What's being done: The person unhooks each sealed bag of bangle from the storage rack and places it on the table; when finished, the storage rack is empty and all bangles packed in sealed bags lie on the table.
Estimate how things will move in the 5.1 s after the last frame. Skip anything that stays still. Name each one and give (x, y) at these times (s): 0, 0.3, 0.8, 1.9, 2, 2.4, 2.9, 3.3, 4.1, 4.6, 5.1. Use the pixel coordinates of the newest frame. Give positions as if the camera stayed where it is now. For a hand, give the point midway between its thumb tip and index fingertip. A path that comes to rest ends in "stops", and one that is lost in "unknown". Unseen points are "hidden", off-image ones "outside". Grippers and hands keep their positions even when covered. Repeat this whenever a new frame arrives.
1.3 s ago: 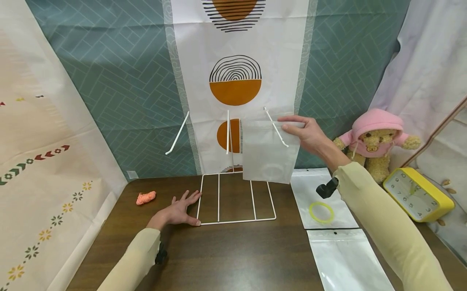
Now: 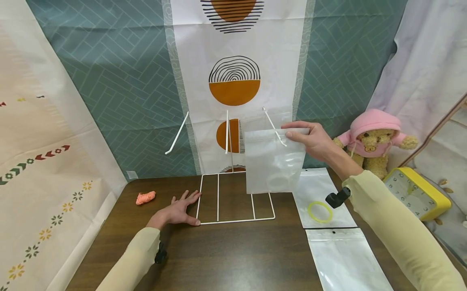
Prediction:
silver sealed bag with pale bangle: (275, 161) (276, 163) (279, 167) (283, 175) (283, 175) (285, 176) (291, 180) (298, 195) (289, 245) (278, 250) (277, 257)
right hand: (282, 131) (283, 134) (287, 137) (291, 144) (292, 144) (295, 144) (302, 150) (310, 166) (300, 214) (284, 203) (277, 214)

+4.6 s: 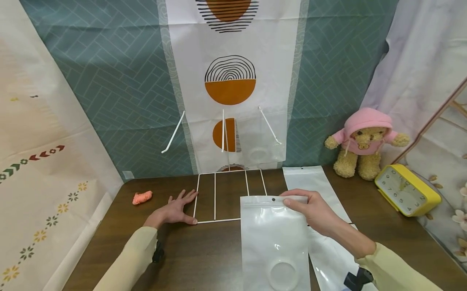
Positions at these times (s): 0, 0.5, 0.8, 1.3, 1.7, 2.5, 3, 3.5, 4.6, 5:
silver sealed bag with pale bangle: (274, 247) (273, 254) (274, 257) stops
right hand: (280, 201) (273, 212) (272, 216) (270, 220) (271, 220) (269, 221) (270, 223) (269, 223) (274, 208) (285, 172)

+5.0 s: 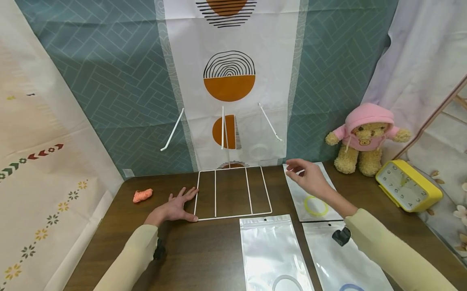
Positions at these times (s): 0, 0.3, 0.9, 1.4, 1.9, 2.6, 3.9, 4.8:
right hand: (285, 169) (289, 146) (291, 118) (290, 107) (287, 105) (280, 106) (268, 107) (269, 107)

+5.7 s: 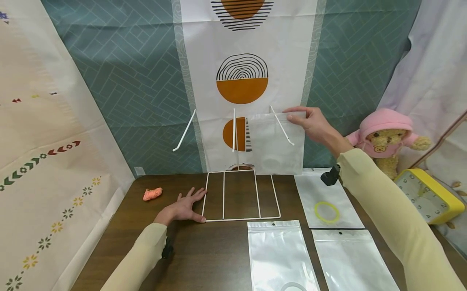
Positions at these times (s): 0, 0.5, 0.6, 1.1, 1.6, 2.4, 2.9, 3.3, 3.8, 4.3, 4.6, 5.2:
silver sealed bag with pale bangle: (277, 144) (278, 148) (279, 149) (284, 157) (287, 163) (294, 173) (292, 185) (273, 209) (231, 218) (208, 249) (207, 258) (211, 261)
right hand: (283, 114) (285, 119) (285, 120) (290, 126) (295, 132) (303, 141) (302, 153) (285, 174) (245, 190) (218, 219) (215, 214) (220, 216)

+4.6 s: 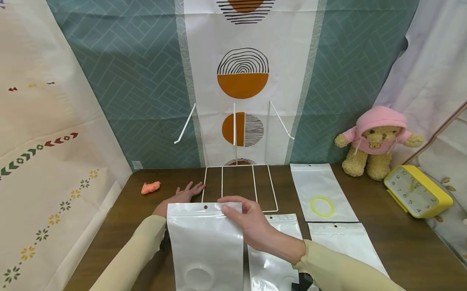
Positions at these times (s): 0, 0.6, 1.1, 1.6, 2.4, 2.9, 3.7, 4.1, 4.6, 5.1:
silver sealed bag with pale bangle: (207, 249) (210, 253) (212, 255) stops
right hand: (216, 207) (220, 209) (220, 214) (219, 217) (218, 218) (219, 218) (219, 219) (219, 217) (241, 202) (282, 192)

